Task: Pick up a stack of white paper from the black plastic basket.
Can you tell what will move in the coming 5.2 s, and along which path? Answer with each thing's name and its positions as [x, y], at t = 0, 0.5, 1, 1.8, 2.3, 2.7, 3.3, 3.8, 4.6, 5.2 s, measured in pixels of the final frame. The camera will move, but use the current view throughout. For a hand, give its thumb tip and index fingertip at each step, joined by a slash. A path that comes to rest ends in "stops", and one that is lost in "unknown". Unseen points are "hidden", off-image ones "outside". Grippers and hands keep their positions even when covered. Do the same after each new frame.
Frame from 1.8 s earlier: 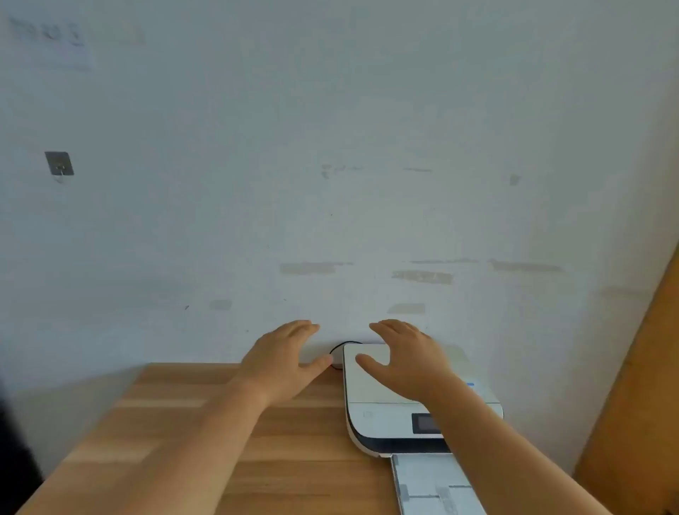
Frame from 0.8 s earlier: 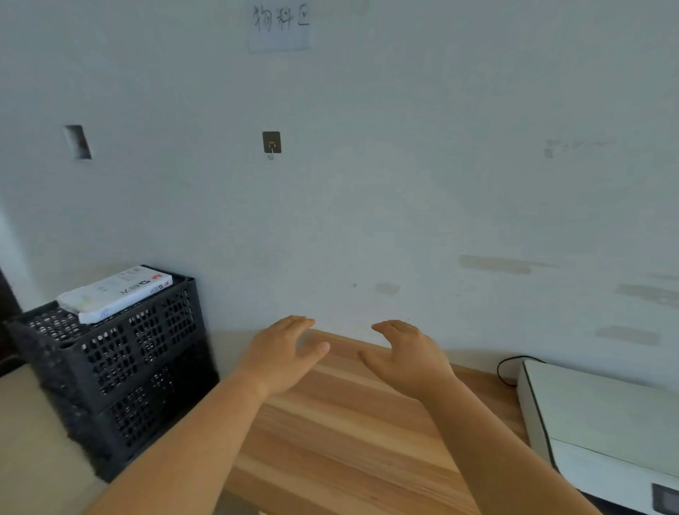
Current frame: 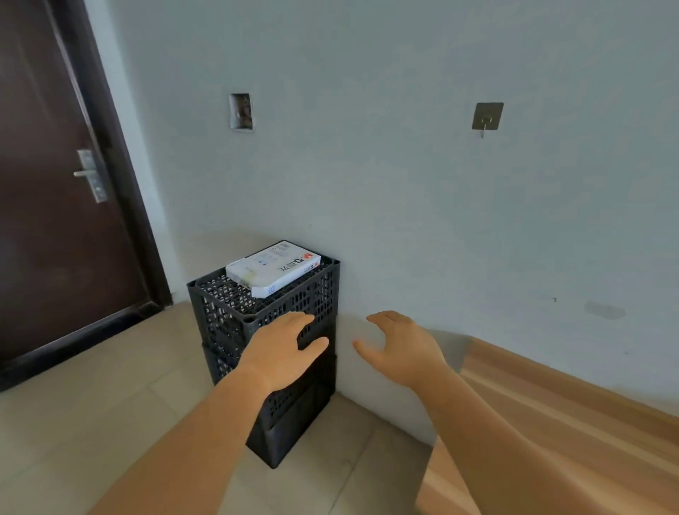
white M&G paper ream wrapper: [274, 267] [274, 267] [274, 267] [274, 267] [274, 267] [272, 266] [265, 261] [263, 261] [264, 265] [255, 253]
left hand: [326, 336]/[314, 311] [235, 279]/[231, 264] [187, 263]/[194, 254] [218, 247]/[226, 241] [242, 255]/[251, 251] [240, 257]/[250, 253] [237, 260]/[248, 255] [240, 275]/[252, 263] [237, 287]/[248, 276] [234, 260]/[241, 260]
right hand: [355, 336]/[368, 311] [257, 281]/[273, 266] [201, 267]/[226, 258] [232, 259]/[250, 257] [248, 268]/[262, 270] [257, 271]/[260, 275] [232, 279]/[234, 286] [242, 278]/[248, 277] [254, 295]/[271, 285] [248, 268]/[257, 266]

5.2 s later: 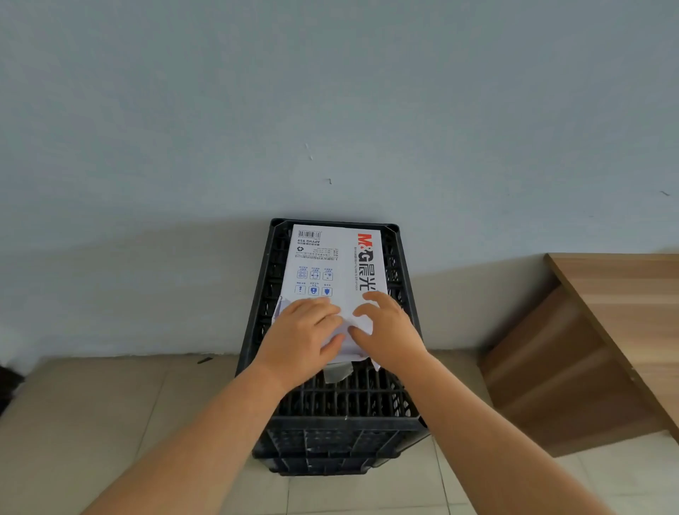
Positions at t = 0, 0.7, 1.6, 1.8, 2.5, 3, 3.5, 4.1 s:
stack of white paper: hidden hidden [321, 350] [336, 363] [332, 382] [325, 394] [306, 429] [362, 473]
left hand: [340, 335]/[338, 321] [327, 334]/[321, 328] [314, 354]/[329, 341] [302, 398]/[316, 385] [282, 363]/[269, 349] [274, 396]/[281, 378] [229, 410]/[238, 399] outside/[233, 477]
right hand: [352, 326]/[355, 310] [355, 315]/[361, 300] [355, 347]/[362, 325] [369, 351]/[375, 338] [384, 386]/[382, 373] [385, 403]/[382, 394] [385, 422]/[382, 401] outside/[490, 468]

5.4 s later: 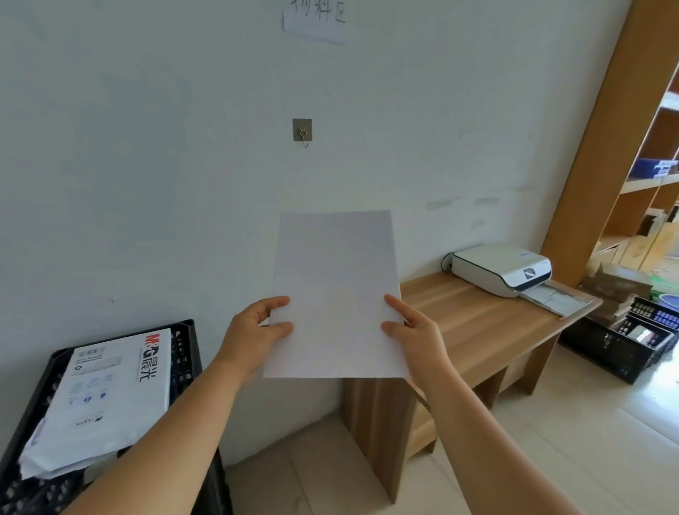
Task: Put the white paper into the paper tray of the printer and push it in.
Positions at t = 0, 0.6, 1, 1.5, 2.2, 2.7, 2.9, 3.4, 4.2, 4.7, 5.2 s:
stack of white paper: [336, 294] [500, 275] [553, 252] [635, 245] [664, 239] [630, 233] [623, 231] [602, 250] [587, 282] [583, 296] [575, 295]
left hand: [293, 323]/[291, 297] [466, 292]/[461, 273] [522, 264]/[519, 250] [604, 254]/[602, 241] [641, 247]/[636, 237] [618, 241]/[612, 233] [616, 241]/[609, 233] [603, 258]/[593, 252] [591, 290]/[581, 285] [592, 302]/[580, 302] [585, 300]/[572, 301]
right hand: [382, 326]/[385, 297] [540, 300]/[540, 280] [589, 274]/[589, 258] [668, 265]/[673, 250] outside [653, 239]/[647, 232] [642, 237]/[633, 230] [616, 252]/[604, 248] [600, 282]/[591, 281] [599, 298]/[591, 298] [591, 298]/[583, 297]

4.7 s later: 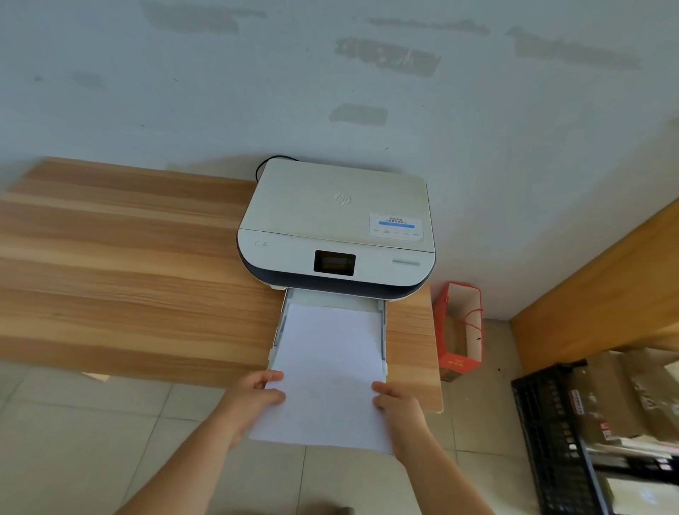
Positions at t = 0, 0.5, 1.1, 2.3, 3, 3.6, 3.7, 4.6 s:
stack of white paper: [329, 374] [325, 361] [330, 338] stops
left hand: [286, 400]/[286, 379] [282, 383]/[284, 365] [282, 347]/[285, 332] [281, 336]/[284, 321] [300, 376]/[321, 338] stops
right hand: [376, 405]/[369, 389] [372, 390]/[367, 375] [373, 348]/[367, 339] [386, 345]/[382, 337] [345, 385]/[338, 344] [344, 384]/[340, 340] [344, 384]/[340, 336] [341, 374]/[343, 340]

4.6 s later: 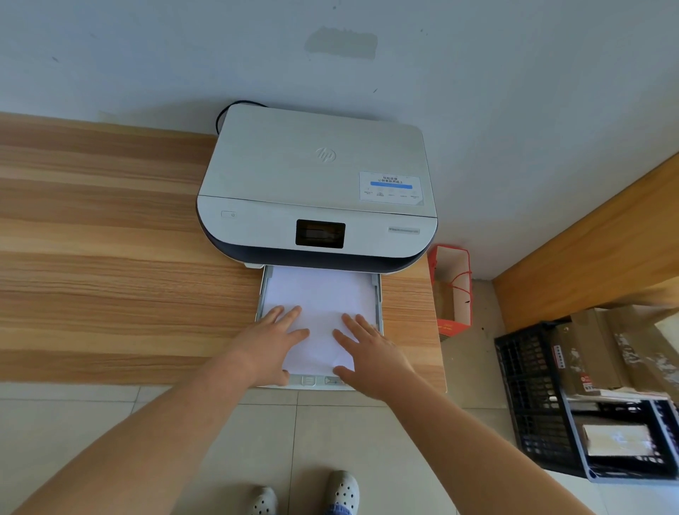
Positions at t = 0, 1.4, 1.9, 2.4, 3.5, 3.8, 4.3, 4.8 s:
left hand: [289, 368]/[311, 324] [262, 296]/[257, 309] [263, 299]/[259, 312] [265, 297]/[261, 309] [264, 298]/[263, 306] [268, 297]/[262, 304] [289, 342]/[285, 319] [283, 402]/[287, 358]
right hand: [335, 362]/[335, 323] [382, 302]/[382, 313] [379, 300]/[379, 311] [377, 302]/[379, 309] [381, 305]/[378, 307] [374, 302]/[381, 307] [356, 334]/[381, 316] [343, 387]/[344, 335]

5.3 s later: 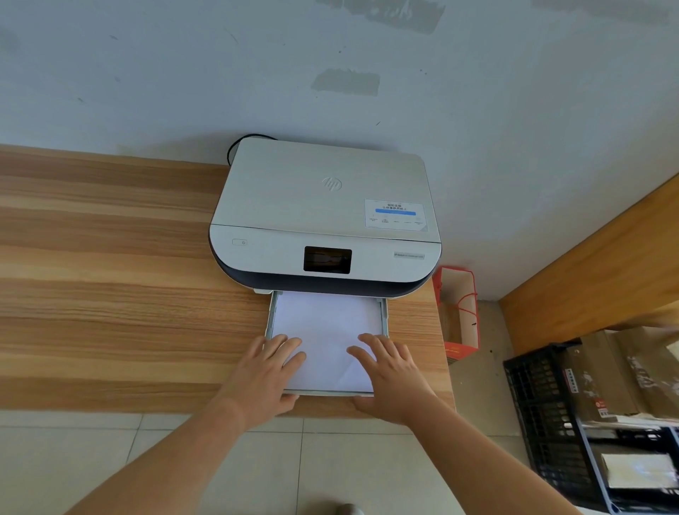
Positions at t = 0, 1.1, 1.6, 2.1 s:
stack of white paper: [327, 338] [327, 308] [329, 303] [329, 300]
printer paper tray: [327, 344] [327, 314] [329, 306] [329, 302]
left hand: [292, 401]/[294, 361] [293, 334]/[296, 278] [293, 315]/[300, 265] [285, 304]/[298, 266]
right hand: [353, 394]/[349, 345] [354, 328]/[356, 275] [357, 317]/[360, 267] [359, 308]/[361, 266]

